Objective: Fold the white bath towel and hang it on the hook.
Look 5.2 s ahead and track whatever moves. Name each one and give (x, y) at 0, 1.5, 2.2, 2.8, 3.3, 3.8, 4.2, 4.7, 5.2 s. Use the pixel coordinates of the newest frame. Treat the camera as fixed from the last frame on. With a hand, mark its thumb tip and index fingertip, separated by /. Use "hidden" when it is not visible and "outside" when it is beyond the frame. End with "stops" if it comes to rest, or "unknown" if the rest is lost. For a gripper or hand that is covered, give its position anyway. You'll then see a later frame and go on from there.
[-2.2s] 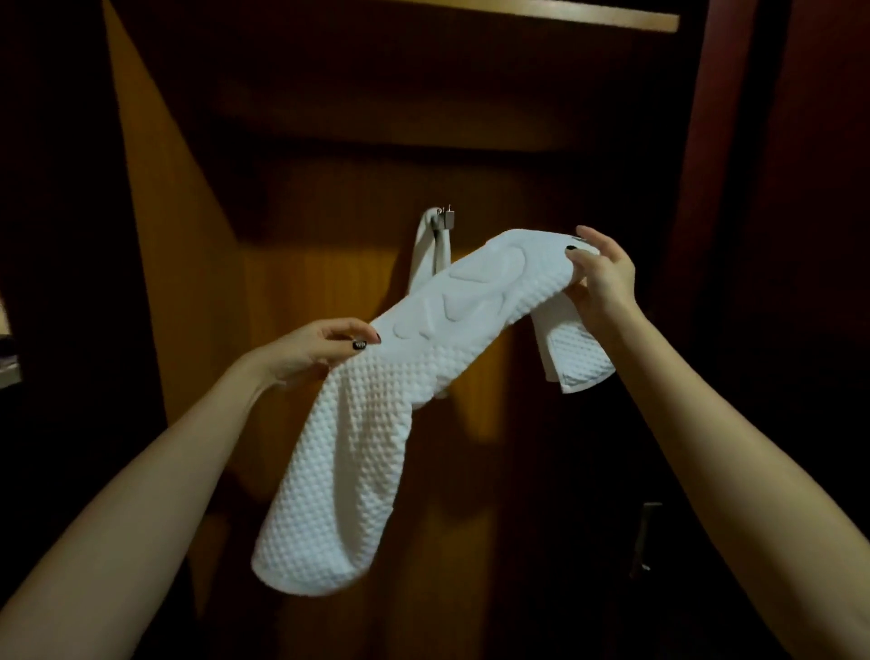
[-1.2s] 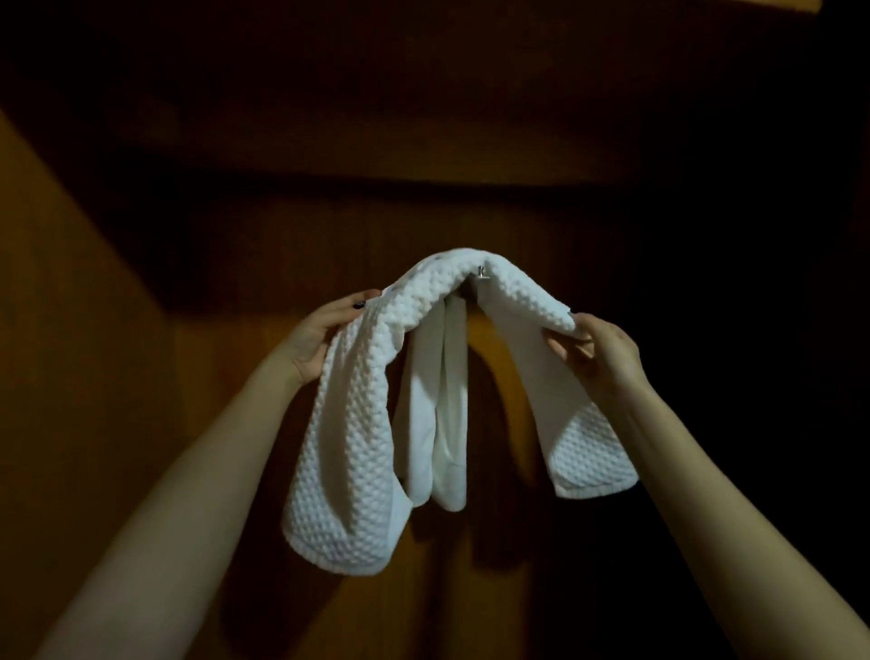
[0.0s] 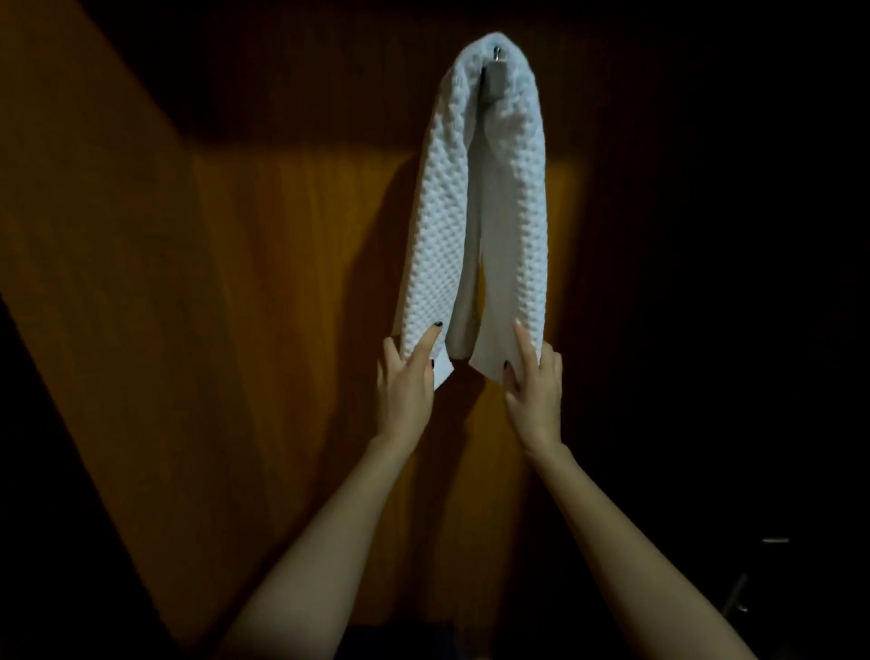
left hand: (428, 361)/(435, 322) outside outside outside outside outside outside outside outside
right hand: (510, 371)/(519, 316) outside outside outside outside outside outside outside outside

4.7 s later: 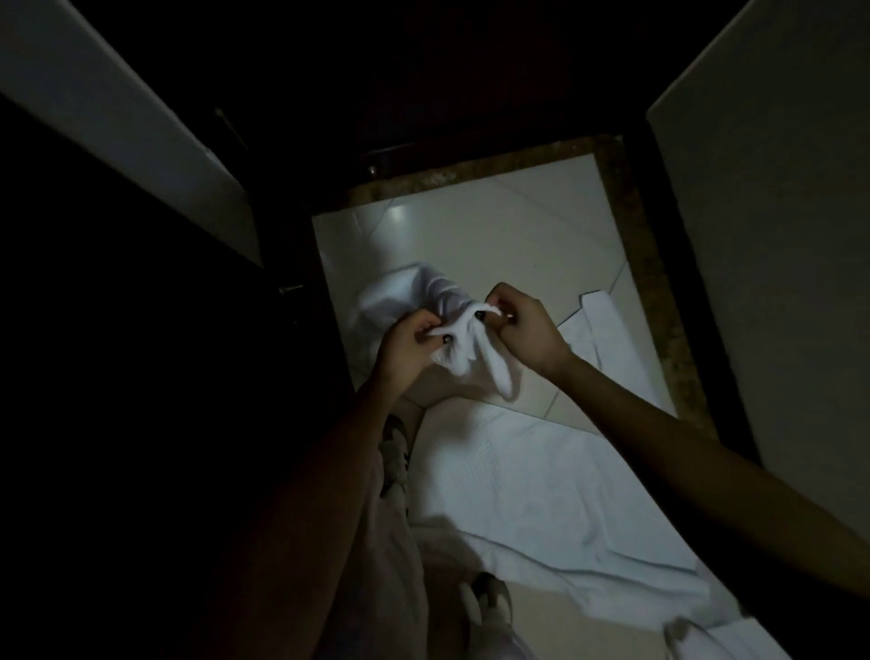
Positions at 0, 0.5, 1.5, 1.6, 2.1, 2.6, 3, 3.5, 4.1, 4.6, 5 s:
white waffle-textured towel with blue label: (446, 331) (609, 426) hidden hidden hidden hidden hidden hidden hidden hidden hidden
left hand: (440, 342)/(439, 338) (599, 286)/(596, 319) unknown
right hand: (497, 315)/(490, 317) (849, 230)/outside unknown

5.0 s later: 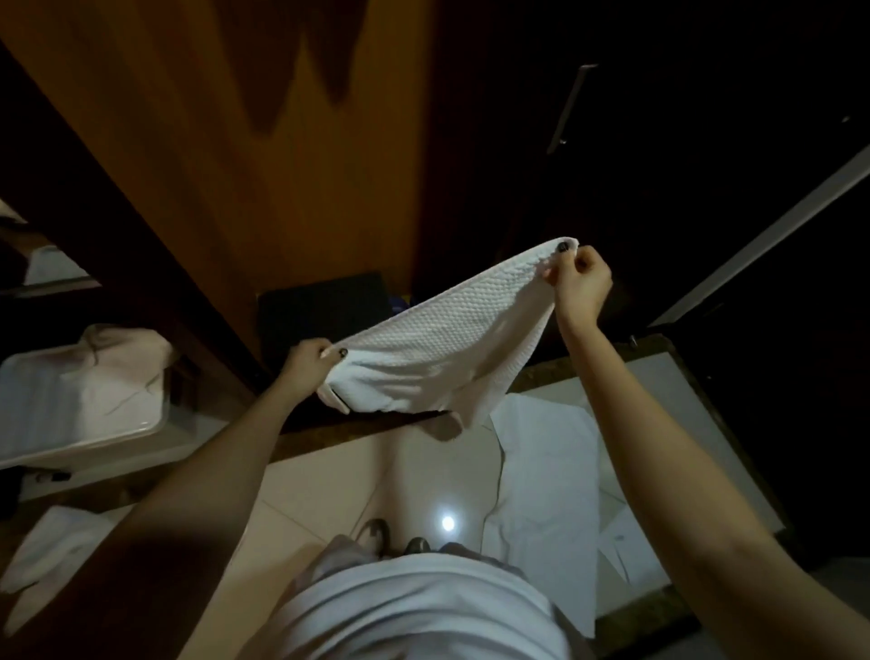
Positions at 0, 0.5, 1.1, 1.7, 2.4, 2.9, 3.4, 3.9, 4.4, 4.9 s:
white waffle-textured towel with blue label: (455, 347) (416, 385) (411, 346) (471, 261) (465, 219) (391, 181) (395, 220) (400, 226) (371, 218) (366, 196)
left hand: (343, 353)/(338, 366) (410, 293)/(411, 313) (386, 234)/(390, 242) (392, 198)/(390, 194) (354, 50)/(341, 48) outside (353, 47)/(351, 49) (398, 5)/outside (404, 10)/outside outside
right hand: (569, 247)/(555, 269) (482, 316)/(466, 299) (430, 269)/(430, 279) (524, 121)/(527, 135) (578, 38)/(584, 54) outside (462, 76)/(450, 68) (411, 15)/(413, 25) outside (445, 9)/outside

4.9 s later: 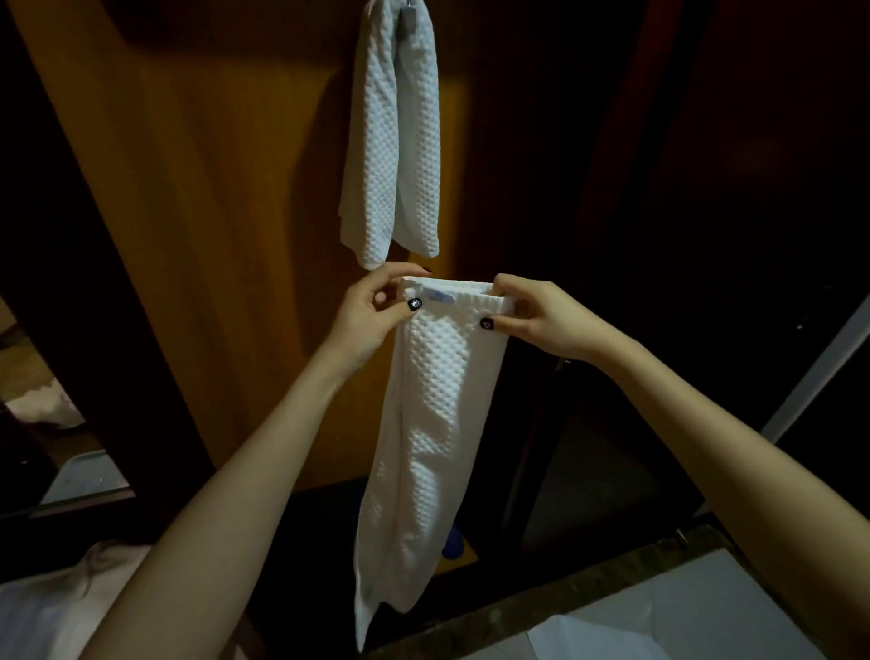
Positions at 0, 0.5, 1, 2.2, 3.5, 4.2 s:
white waffle-textured towel with blue label: (426, 449) (471, 430) (486, 411) (545, 337) (543, 355) (543, 362)
left hand: (418, 306)/(426, 274) (437, 284)/(459, 259) (491, 207)/(505, 178) (489, 452)/(486, 445) (529, 303)/(519, 308) (523, 289)/(522, 297)
right hand: (482, 320)/(495, 314) (505, 246)/(510, 190) (529, 292)/(581, 198) (625, 198)/(628, 136) (576, 237)/(574, 185) (593, 217)/(600, 177)

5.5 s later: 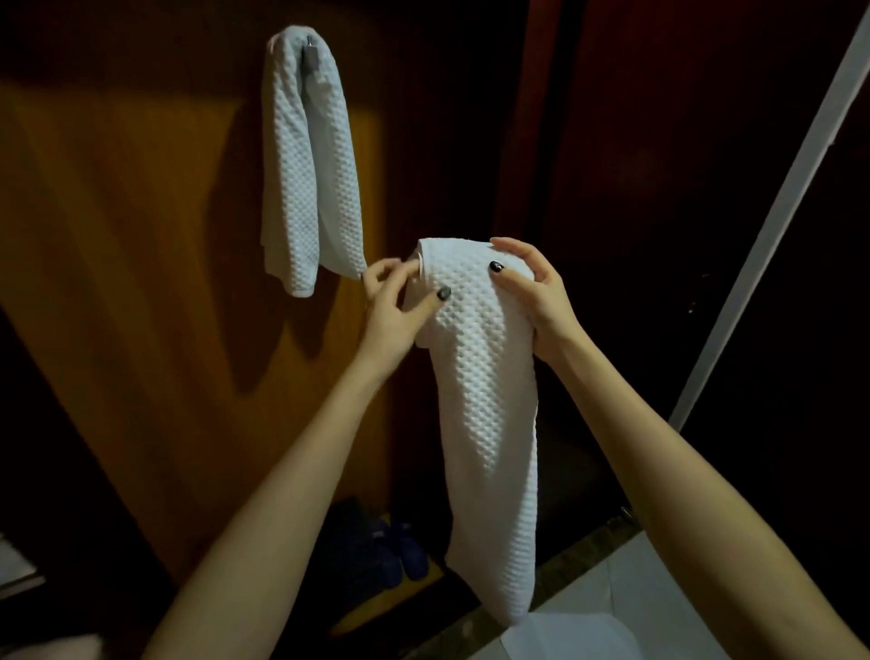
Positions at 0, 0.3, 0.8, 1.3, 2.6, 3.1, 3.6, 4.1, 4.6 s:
white waffle-textured towel with blue label: (487, 395) (479, 374) (491, 363) (506, 340) (527, 334) (549, 335) (532, 345) (491, 371) (519, 363)
left hand: (438, 292)/(426, 274) (463, 355)/(453, 347) (460, 410)/(446, 409) (479, 427)/(469, 414) (503, 432)/(504, 418) (538, 438)/(541, 431) (480, 443)/(464, 455) (439, 417)/(423, 405) (457, 445)/(449, 449)
right hand: (485, 271)/(487, 246) (503, 258)/(504, 236) (539, 238)/(543, 220) (547, 219)/(548, 199) (568, 225)/(565, 205) (592, 216)/(589, 195) (597, 227)/(597, 210) (596, 273)/(633, 239) (599, 264)/(610, 234)

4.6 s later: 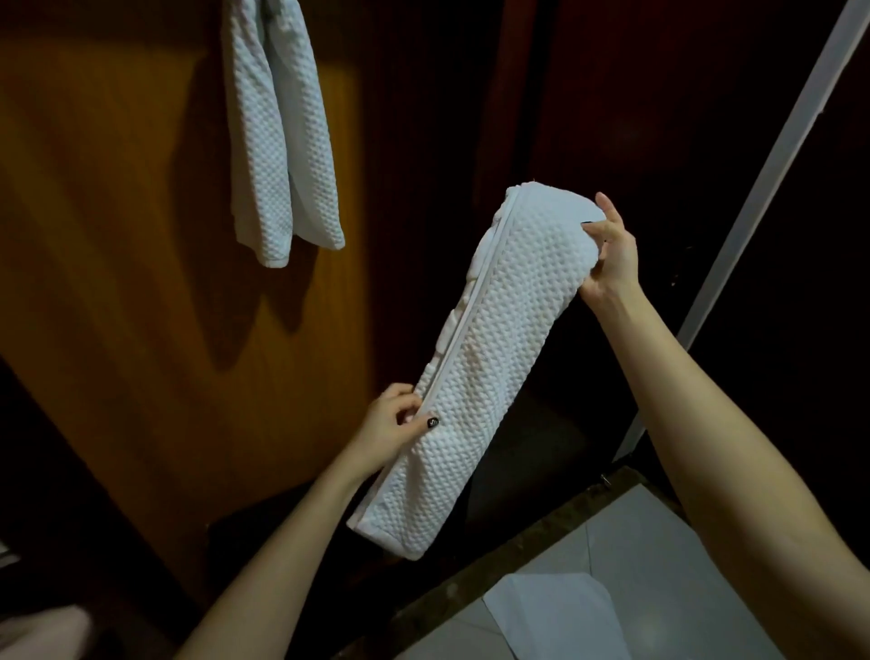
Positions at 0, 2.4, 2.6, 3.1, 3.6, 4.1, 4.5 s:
white waffle-textured towel with blue label: (496, 333) outside outside outside (202, 46) (216, 83) (214, 90)
right hand: (578, 231)/(591, 201) outside outside (344, 25)/(340, 26) (330, 77)/(327, 85) (332, 165)/(328, 133) (352, 179)/(344, 140)

